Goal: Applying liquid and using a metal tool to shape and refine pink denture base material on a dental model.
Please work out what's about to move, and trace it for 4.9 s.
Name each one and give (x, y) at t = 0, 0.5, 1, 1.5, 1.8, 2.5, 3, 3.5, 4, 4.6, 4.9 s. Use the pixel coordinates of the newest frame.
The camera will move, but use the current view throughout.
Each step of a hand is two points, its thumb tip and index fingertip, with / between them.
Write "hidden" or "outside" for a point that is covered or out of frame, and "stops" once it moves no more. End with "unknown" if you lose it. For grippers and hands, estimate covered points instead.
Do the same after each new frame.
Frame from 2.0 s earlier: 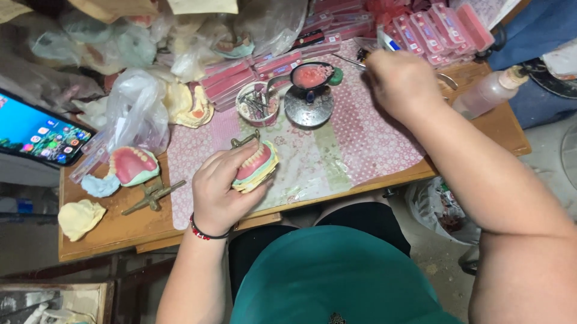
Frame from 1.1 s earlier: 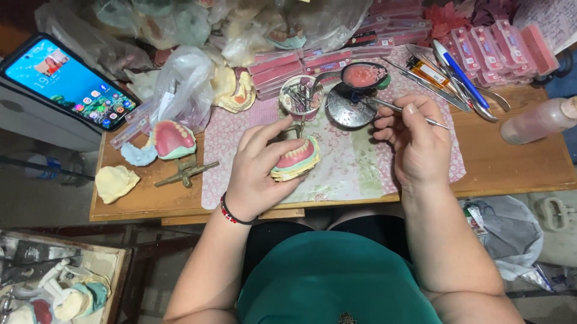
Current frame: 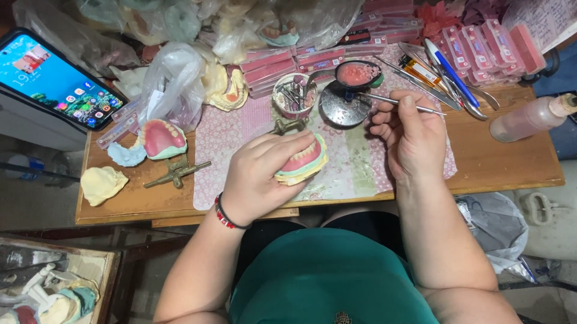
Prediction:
left hand: (313, 172)/(315, 138) (313, 171)/(316, 137) (314, 175)/(313, 135) (316, 177)/(310, 139) (310, 182)/(307, 141) (307, 179)/(307, 140) (301, 176)/(308, 141) (307, 176)/(308, 142) (308, 169)/(309, 141) (307, 179)/(309, 137) (306, 179)/(310, 138)
right hand: (406, 97)/(394, 95) (408, 97)/(396, 94) (411, 99)/(396, 95) (407, 98)/(395, 96) (405, 97)/(396, 97) (409, 97)/(397, 98) (408, 99)/(398, 99) (409, 99)/(398, 98) (408, 100)/(398, 97) (420, 101)/(402, 101) (422, 91)/(408, 88)

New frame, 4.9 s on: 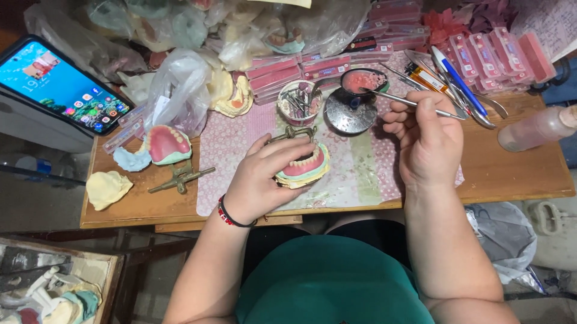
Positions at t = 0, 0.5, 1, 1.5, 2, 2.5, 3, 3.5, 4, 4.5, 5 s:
slim metal wax spatula: (413, 103) (412, 104) (414, 105) (417, 111) (365, 169) (372, 165) (431, 95) (436, 106) (411, 109) stops
left hand: (310, 188)/(314, 146) (307, 185)/(311, 147) (308, 183)/(308, 146) (301, 181)/(307, 153) (302, 184)/(308, 155) (305, 185)/(307, 156) (301, 188)/(313, 157) (312, 185)/(313, 151) (305, 191)/(317, 157) (308, 189)/(312, 156) (306, 189)/(309, 154)
right hand: (428, 101)/(414, 97) (429, 100)/(414, 97) (427, 103)/(413, 99) (426, 108)/(413, 108) (370, 165)/(364, 165) (380, 162)/(373, 162) (448, 88)/(426, 87) (443, 96)/(424, 100) (419, 102)/(398, 101) stops

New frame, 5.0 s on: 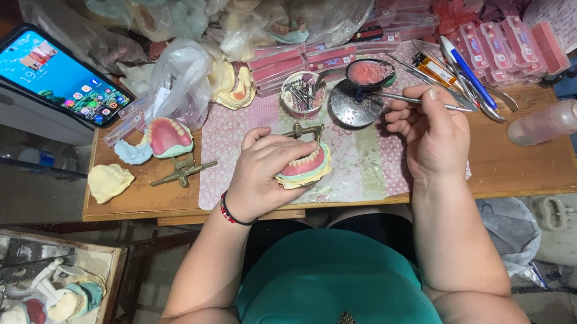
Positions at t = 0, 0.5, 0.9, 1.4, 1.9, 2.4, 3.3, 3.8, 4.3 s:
slim metal wax spatula: (420, 102) (426, 106) (424, 97) (424, 97) (425, 97) (425, 110) (386, 156) (414, 130) (432, 93)
right hand: (431, 95)/(409, 94) (437, 95)/(416, 97) (438, 87)/(417, 89) (439, 87)/(417, 89) (440, 88)/(419, 89) (437, 104)/(416, 105) (386, 152)/(375, 153) (404, 128)/(398, 127) (449, 81)/(424, 84)

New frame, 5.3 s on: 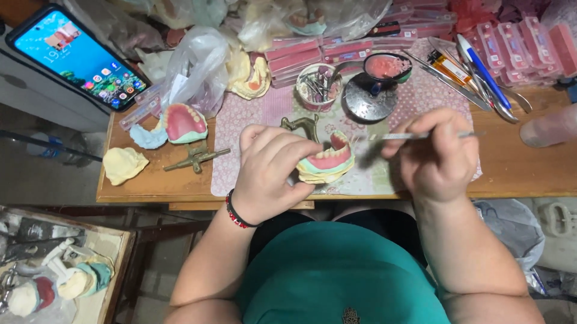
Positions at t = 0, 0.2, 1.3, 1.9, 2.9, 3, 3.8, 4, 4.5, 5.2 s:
lower denture model on brass articulator: (326, 158) (325, 157) (328, 150) (318, 148) (319, 152) (320, 152) (320, 150) (323, 146) stops
slim metal wax spatula: (419, 136) (395, 160) (453, 83) (449, 91) (407, 138) (405, 138) (445, 85) (445, 85) (374, 156) (461, 87)
left hand: (307, 170)/(317, 150) (303, 168)/(318, 150) (315, 167)/(318, 140) (306, 165)/(306, 138) (309, 167)/(310, 142) (311, 167)/(309, 141) (327, 173)/(307, 141) (330, 184)/(309, 139) (330, 177)/(313, 136) (329, 176)/(311, 136)
right hand: (441, 123)/(416, 130) (408, 151)/(387, 156) (473, 72)/(444, 76) (465, 83)/(442, 85) (411, 132)/(397, 132) (410, 131)/(397, 132) (463, 70)/(440, 76) (462, 73)/(441, 77) (378, 152)/(362, 151) (469, 81)/(449, 83)

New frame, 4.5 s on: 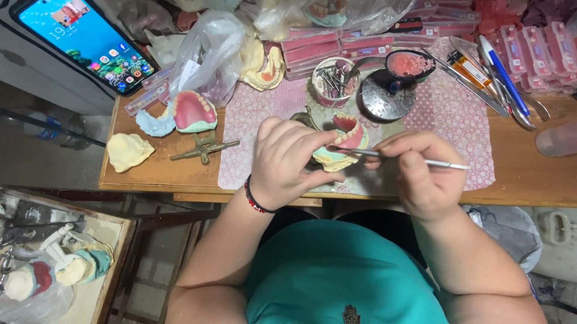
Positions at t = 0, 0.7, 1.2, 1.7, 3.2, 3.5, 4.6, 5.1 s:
slim metal wax spatula: (397, 157) (492, 92) (469, 88) (399, 151) (493, 83) (475, 87) (386, 176) (400, 156)
right hand: (402, 154)/(383, 152) (502, 86)/(479, 86) (491, 74)/(464, 78) (407, 148)/(384, 146) (510, 73)/(486, 73) (495, 72)/(465, 76) (378, 179)/(364, 167) (400, 154)/(382, 155)

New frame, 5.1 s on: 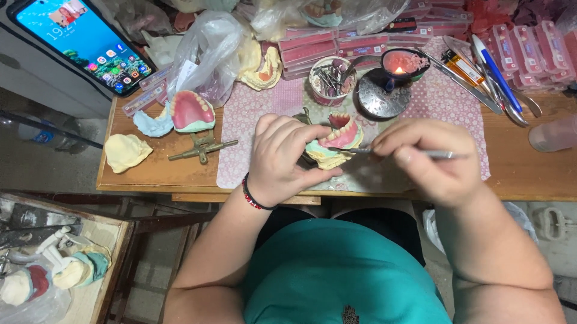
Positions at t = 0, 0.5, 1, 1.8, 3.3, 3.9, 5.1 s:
lower denture model on brass articulator: (335, 140) (334, 148) (332, 161) (341, 161) (338, 164) stops
slim metal wax spatula: (397, 152) (428, 125) (397, 141) (412, 175) (411, 152) (424, 146) (426, 134)
left hand: (345, 172)/(327, 132) (341, 171)/(323, 138) (336, 190)/(318, 147) (342, 166)/(346, 146) (334, 166)/(342, 149) (334, 164)/(344, 149) (330, 163)/(343, 149)
right hand: (397, 151)/(379, 152) (430, 117)/(414, 126) (359, 182)/(387, 144) (374, 176)/(396, 156) (413, 150)/(399, 149) (422, 145)/(410, 144) (433, 123)/(417, 132)

